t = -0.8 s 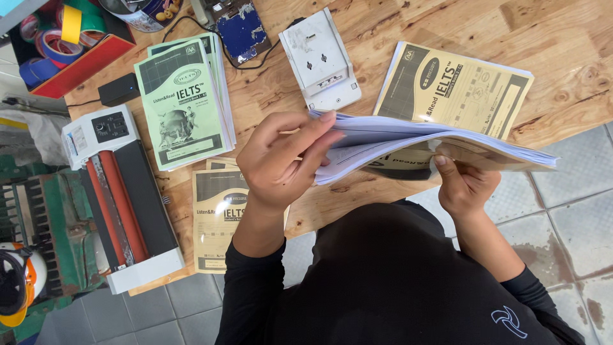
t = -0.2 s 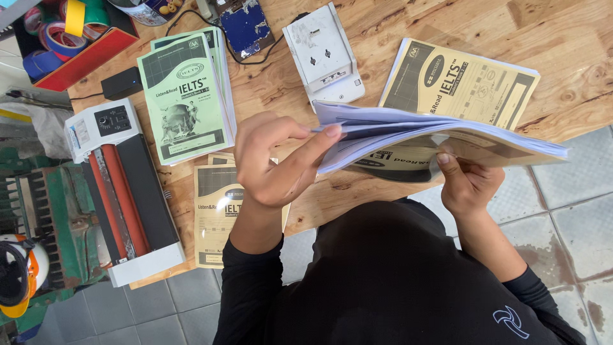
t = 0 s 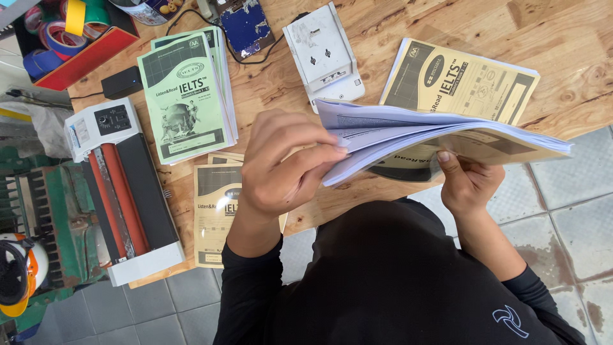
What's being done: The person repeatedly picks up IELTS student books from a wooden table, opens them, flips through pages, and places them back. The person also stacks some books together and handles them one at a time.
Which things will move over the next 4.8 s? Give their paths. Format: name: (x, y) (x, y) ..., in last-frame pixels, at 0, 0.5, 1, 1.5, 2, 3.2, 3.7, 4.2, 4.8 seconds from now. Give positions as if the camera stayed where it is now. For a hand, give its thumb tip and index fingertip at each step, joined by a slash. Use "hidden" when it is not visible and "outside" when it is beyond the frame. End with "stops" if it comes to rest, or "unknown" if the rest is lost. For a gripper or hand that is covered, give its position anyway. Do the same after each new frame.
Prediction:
yellow IELTS book with glossy cover: (436, 144) (433, 154) (435, 157) (443, 157) (455, 154) (474, 168) (499, 175) (533, 175) (521, 178)
left hand: (347, 153)/(340, 150) (341, 189)/(335, 185) (336, 180)/(326, 174) (335, 158)/(330, 144) (343, 141)/(348, 134) (358, 155)/(385, 139) (380, 165)/(409, 146) (415, 163)/(450, 141) (403, 173)/(403, 167)
right hand: (444, 152)/(454, 138) (439, 158)/(453, 142) (442, 161)/(455, 144) (450, 161)/(463, 148) (461, 164)/(474, 150) (474, 176)/(481, 167) (496, 179)/(503, 169) (520, 178)/(528, 167) (514, 179)/(521, 172)

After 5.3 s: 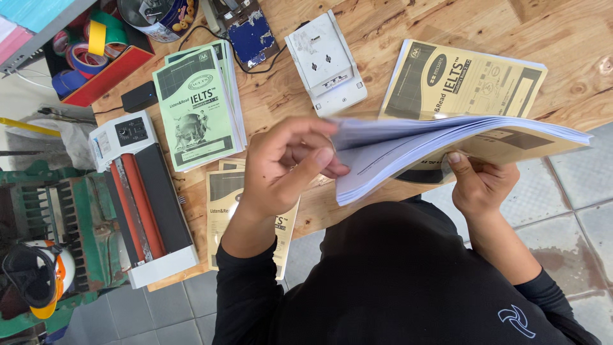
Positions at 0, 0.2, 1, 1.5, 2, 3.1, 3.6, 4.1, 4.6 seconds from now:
yellow IELTS book with glossy cover: (450, 148) (443, 146) (445, 153) (460, 164) (446, 228) (393, 221) (392, 213) (392, 206) (390, 203)
left hand: (330, 154)/(336, 128) (336, 151)/(329, 119) (354, 158)/(345, 151) (354, 163)/(363, 135) (398, 181)/(399, 160) (332, 176)/(323, 161) (340, 169)/(327, 163) (344, 157)/(335, 141) (341, 156)/(331, 145)
right hand: (455, 152)/(466, 137) (450, 152)/(458, 141) (453, 156)/(462, 145) (472, 183)/(477, 174) (491, 272)/(494, 271) (441, 264)/(444, 263) (435, 251)/(440, 249) (430, 245)/(437, 239) (427, 243)/(433, 236)

